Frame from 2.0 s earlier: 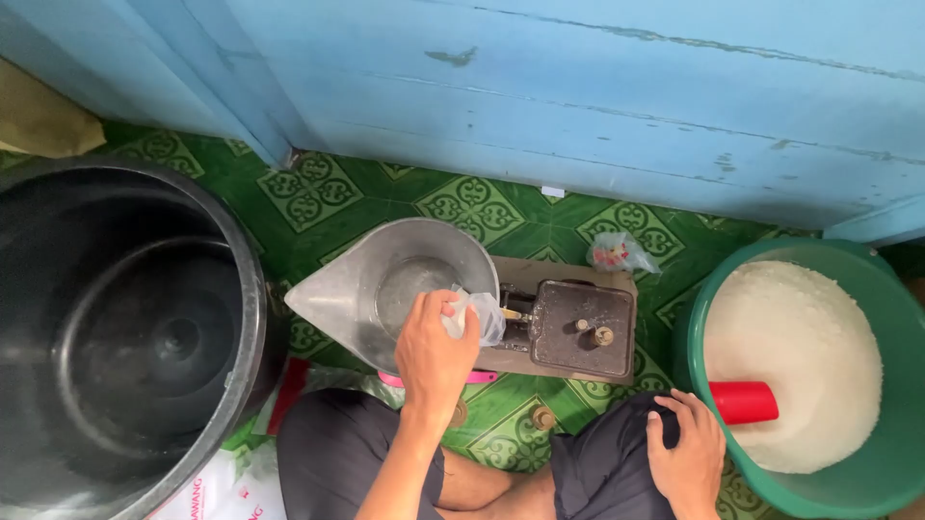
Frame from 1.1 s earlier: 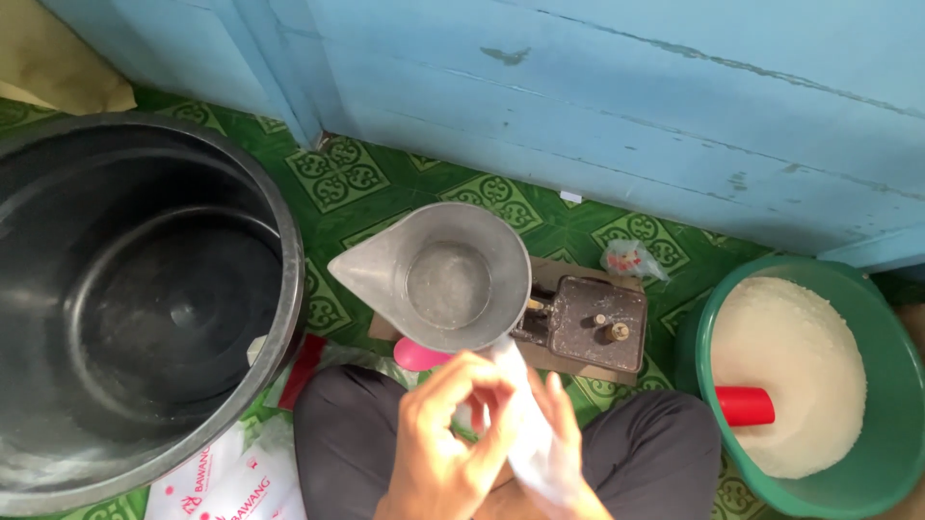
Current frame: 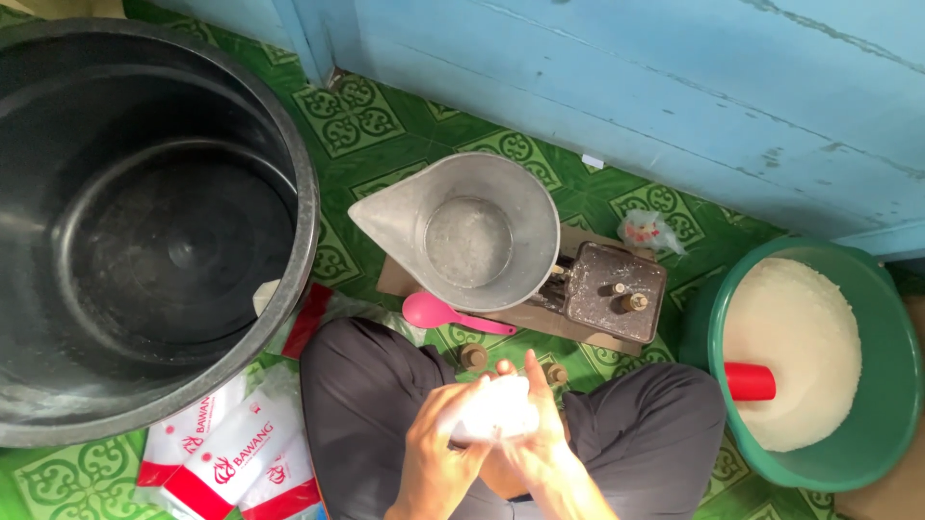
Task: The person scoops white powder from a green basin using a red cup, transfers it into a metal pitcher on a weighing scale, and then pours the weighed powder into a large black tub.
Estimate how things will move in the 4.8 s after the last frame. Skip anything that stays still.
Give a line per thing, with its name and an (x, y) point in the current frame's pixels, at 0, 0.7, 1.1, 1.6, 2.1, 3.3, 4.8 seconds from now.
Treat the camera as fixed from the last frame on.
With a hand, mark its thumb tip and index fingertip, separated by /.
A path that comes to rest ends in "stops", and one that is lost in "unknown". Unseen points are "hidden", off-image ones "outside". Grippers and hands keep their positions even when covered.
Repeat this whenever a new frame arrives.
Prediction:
small clear plastic bag of white powder: (496, 409) (504, 387) (514, 370) (525, 269) (518, 262) (524, 262) (493, 266)
left hand: (495, 435)/(488, 380) (495, 409)/(486, 358) (485, 394)/(491, 342) (551, 312)/(500, 248) (504, 271)/(506, 242) (528, 263)/(521, 264) (462, 419)/(478, 400)
right hand: (530, 352)/(510, 369) (570, 361)/(573, 313) (555, 364)/(544, 353) (558, 263)/(550, 250) (556, 234)/(546, 227) (558, 261)/(551, 227) (741, 389)/(781, 370)

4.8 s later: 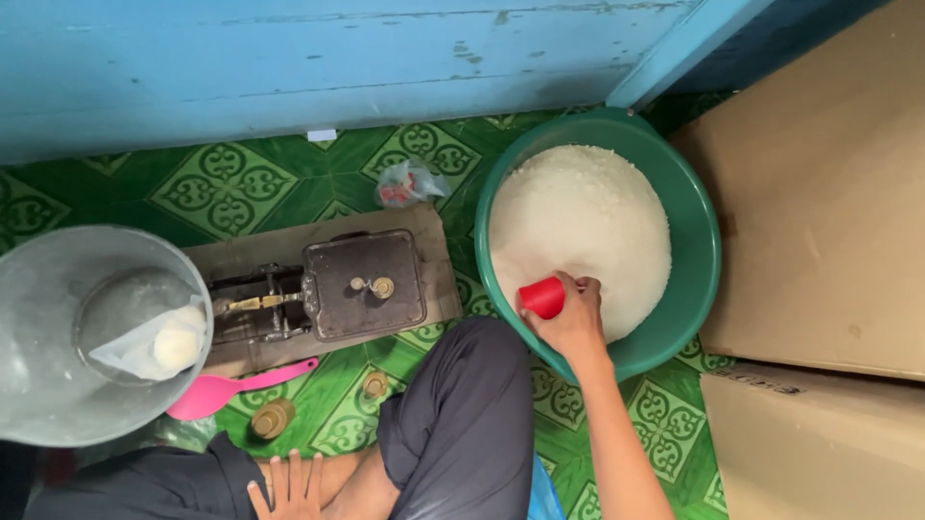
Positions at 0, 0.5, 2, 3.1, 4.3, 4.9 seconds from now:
red plastic cup: (542, 298) (545, 293) (366, 287) (55, 356) (116, 346) (494, 278)
left hand: (314, 477)/(317, 451) (331, 485)/(331, 452) (335, 459)/(329, 461) (317, 452)/(316, 454) stops
right hand: (528, 314)/(558, 275) (532, 315)/(552, 275) (380, 311)/(382, 242) (66, 426)/outside (108, 387)/(108, 300) (506, 297)/(521, 250)

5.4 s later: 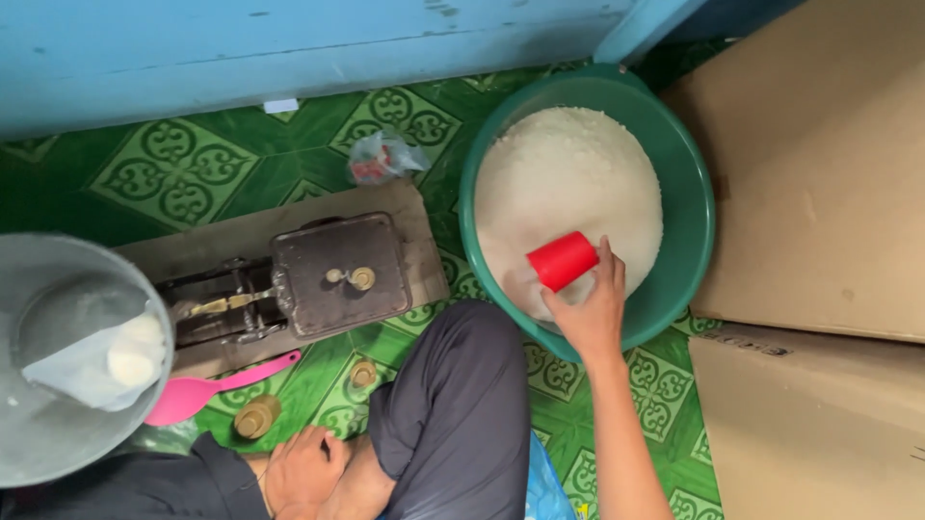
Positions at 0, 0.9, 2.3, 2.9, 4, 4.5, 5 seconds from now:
red plastic cup: (562, 260) (556, 255) (97, 365) outside (67, 364) (352, 279) (536, 272)
left hand: (330, 437)/(324, 438) (337, 437)/(333, 438) (321, 450)/(317, 451) (316, 448)/(313, 448) (314, 447)/(312, 447) (313, 448)/(309, 447) (322, 449)/(318, 450)
right hand: (547, 292)/(604, 237) (558, 273)/(585, 249) (121, 427)/(123, 303) outside (78, 420)/(108, 309) (379, 314)/(388, 247) (525, 309)/(567, 256)

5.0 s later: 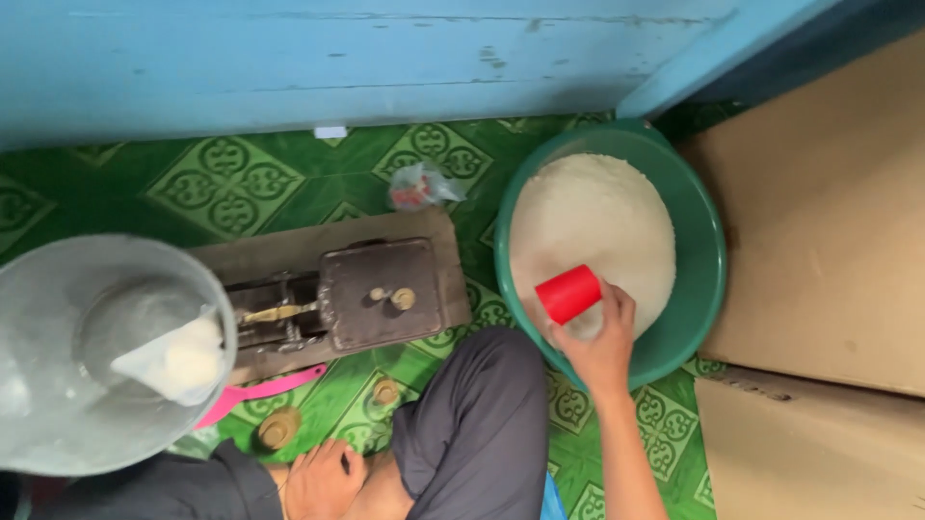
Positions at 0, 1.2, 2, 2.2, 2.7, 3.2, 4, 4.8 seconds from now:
red plastic cup: (568, 293) (598, 282) (530, 272) (414, 290) (130, 362) (79, 376) (82, 378) (196, 338)
left hand: (347, 451)/(343, 452) (359, 455)/(355, 453) (349, 454)/(344, 457) (348, 451)/(341, 453) (334, 455)/(332, 459) stops
right hand: (556, 327)/(598, 280) (609, 299)/(625, 282) (549, 305)/(566, 253) (430, 335)/(453, 254) (146, 431)/(160, 308) (109, 440)/(93, 329) (119, 439)/(92, 333) (211, 384)/(235, 295)

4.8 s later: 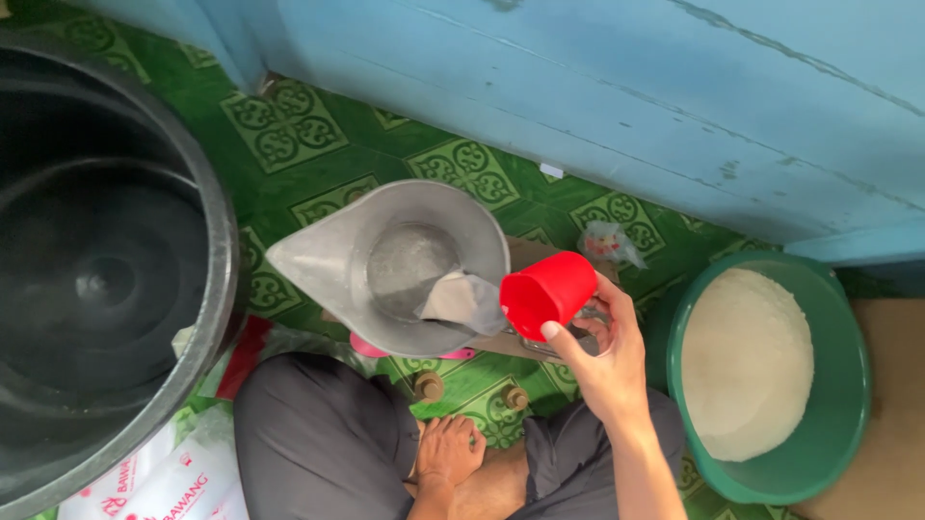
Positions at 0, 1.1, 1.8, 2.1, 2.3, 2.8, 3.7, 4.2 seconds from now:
red plastic cup: (548, 295) (793, 395) (740, 377) (775, 404) (799, 415) (817, 411) (617, 312) (524, 297)
right hand: (552, 332)/(586, 277) (762, 413)/(832, 406) (732, 397)/(769, 383) (783, 423)/(798, 414) (806, 436)/(822, 427) (832, 438)/(844, 417) (614, 360)/(662, 289) (508, 347)/(567, 270)

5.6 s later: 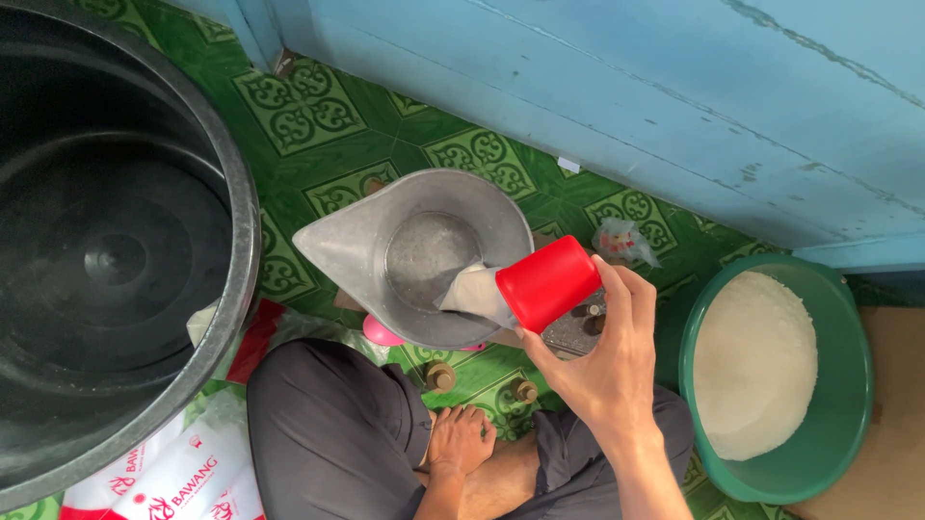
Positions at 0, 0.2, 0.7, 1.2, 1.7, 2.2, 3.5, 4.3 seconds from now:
red plastic cup: (549, 282) (558, 281) (605, 307) (848, 397) (825, 400) (762, 383) (782, 377) (592, 295)
right hand: (530, 334)/(597, 259) (539, 330)/(601, 259) (620, 344)/(644, 293) (839, 418)/(881, 416) (787, 414)/(862, 410) (742, 399)/(794, 384) (796, 408)/(814, 379) (578, 346)/(636, 273)

